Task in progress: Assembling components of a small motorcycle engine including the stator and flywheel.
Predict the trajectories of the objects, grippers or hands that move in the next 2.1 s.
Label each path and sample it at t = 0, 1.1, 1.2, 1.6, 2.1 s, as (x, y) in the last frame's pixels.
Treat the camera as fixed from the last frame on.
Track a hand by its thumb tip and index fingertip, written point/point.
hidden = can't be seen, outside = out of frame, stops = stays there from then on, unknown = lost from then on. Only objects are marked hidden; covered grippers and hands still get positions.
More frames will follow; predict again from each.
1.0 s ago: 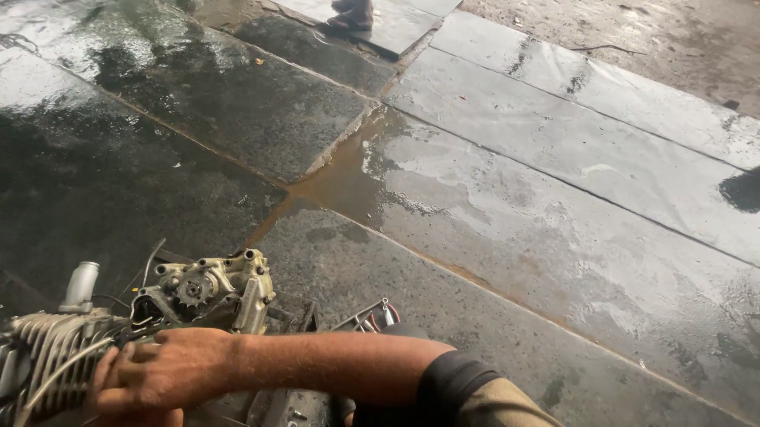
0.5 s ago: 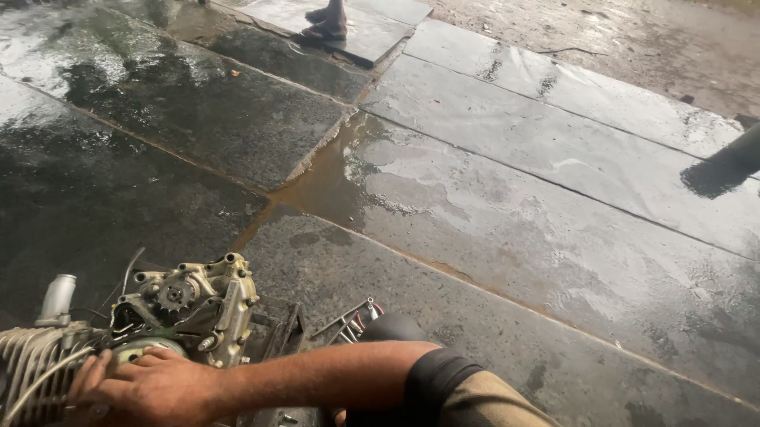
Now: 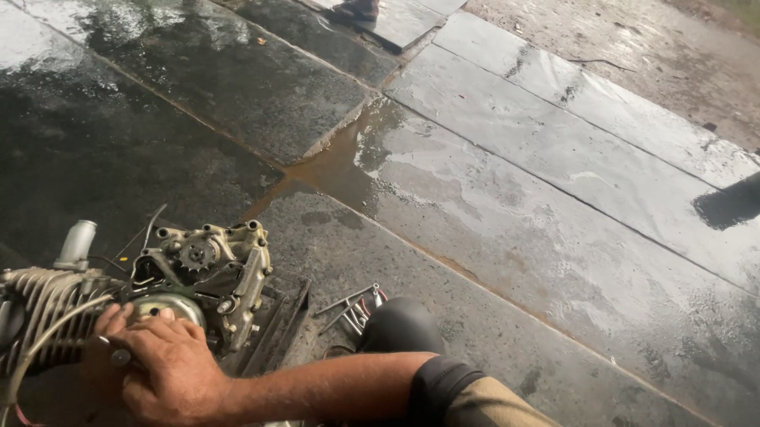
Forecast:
metal ratchet socket wrench: (121, 357) (126, 359) (117, 358) (112, 362) (109, 373)
right hand: (132, 387)/(120, 346) (152, 383)/(125, 336) (155, 379)/(128, 338) (174, 381)/(116, 365) (179, 365)/(104, 370)

